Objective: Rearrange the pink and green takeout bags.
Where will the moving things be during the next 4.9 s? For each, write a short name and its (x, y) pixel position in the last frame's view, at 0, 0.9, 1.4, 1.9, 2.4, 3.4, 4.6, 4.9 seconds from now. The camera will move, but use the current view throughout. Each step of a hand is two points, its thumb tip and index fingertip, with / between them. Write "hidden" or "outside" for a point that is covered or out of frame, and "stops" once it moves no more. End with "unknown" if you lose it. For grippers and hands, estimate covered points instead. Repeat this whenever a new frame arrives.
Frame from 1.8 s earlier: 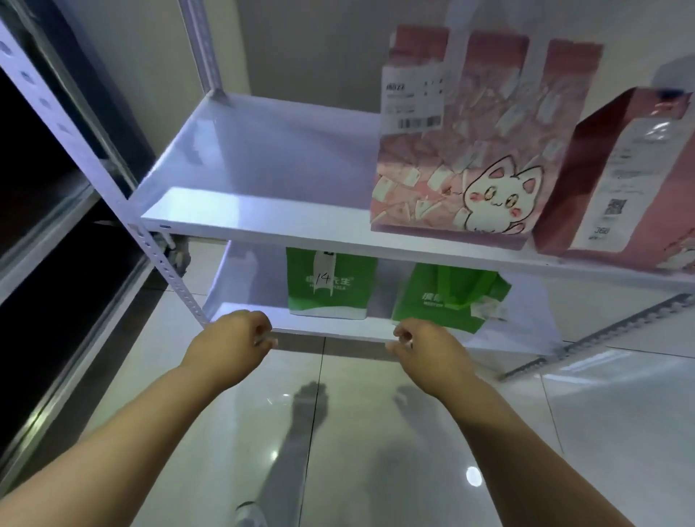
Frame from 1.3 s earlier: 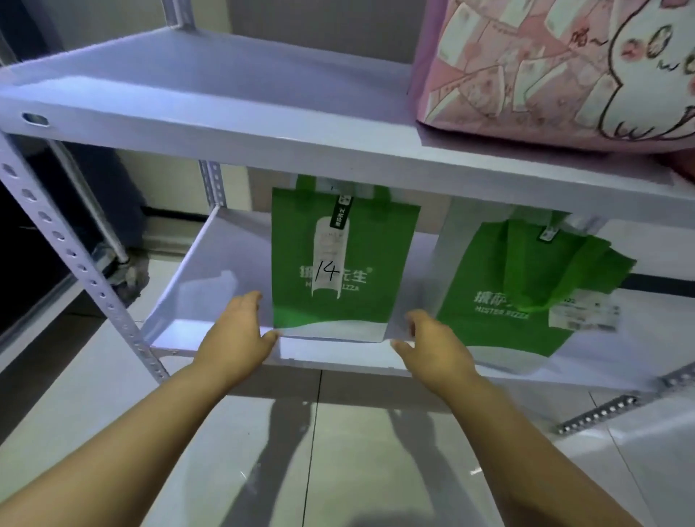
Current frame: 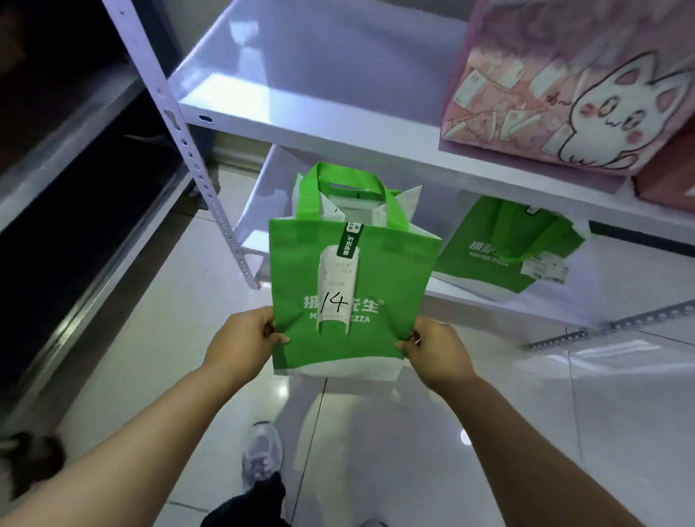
plain pink takeout bag with white handles: (671, 174) (671, 174) (671, 174) (671, 174) (671, 174) (671, 174) (660, 186) (675, 191)

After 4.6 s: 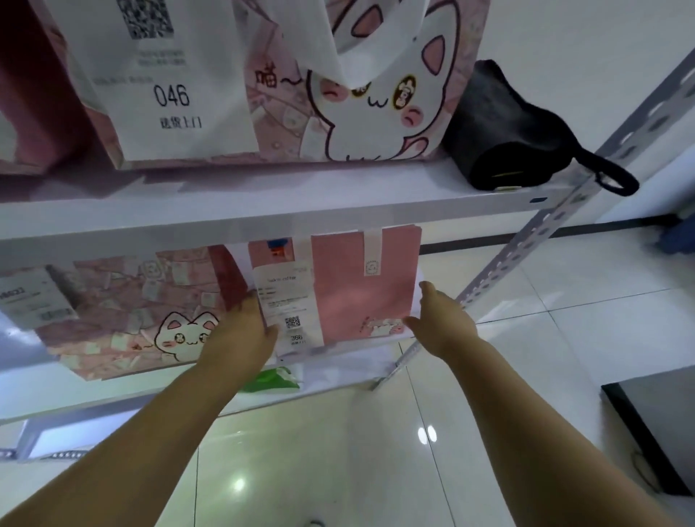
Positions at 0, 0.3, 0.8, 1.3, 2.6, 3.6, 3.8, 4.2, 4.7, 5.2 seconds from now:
plain pink takeout bag with white handles: (339, 289) (344, 294) (332, 361) (68, 480) (10, 337) outside outside outside outside hidden
left hand: (275, 325)/(262, 301) (271, 324)/(261, 305) (226, 419)/(226, 390) outside outside outside outside outside (198, 475)/(195, 469) (229, 411)/(218, 385)
right hand: (406, 315)/(418, 293) (426, 316)/(422, 309) (439, 388)/(432, 380) outside (0, 391)/(31, 349) (56, 516)/(83, 503) (156, 521)/(179, 500) (278, 510)/(289, 493) (303, 447)/(309, 438) (296, 403)/(307, 382)

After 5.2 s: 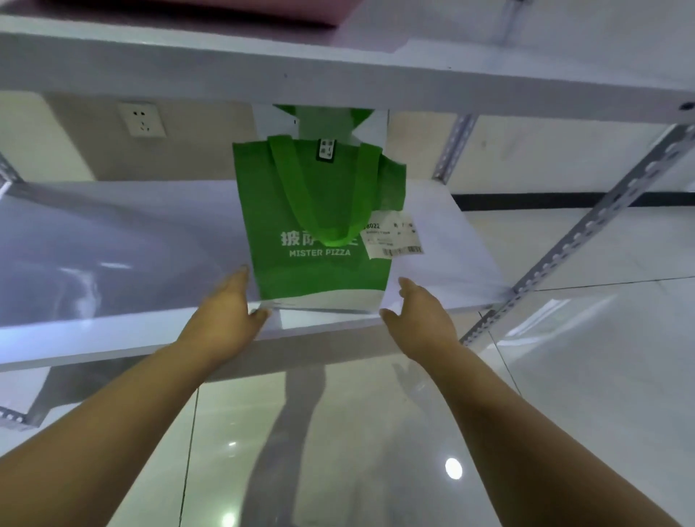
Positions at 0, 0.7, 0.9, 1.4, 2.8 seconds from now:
green Mister Pizza bag with small tag: (321, 226) (366, 298) (425, 347) outside hidden
left hand: (268, 308)/(250, 263) (289, 349)/(291, 339) (321, 388)/(323, 388) (564, 405)/(535, 415) unknown
right hand: (386, 305)/(400, 277) (427, 337)/(426, 344) (474, 377)/(473, 389) outside outside

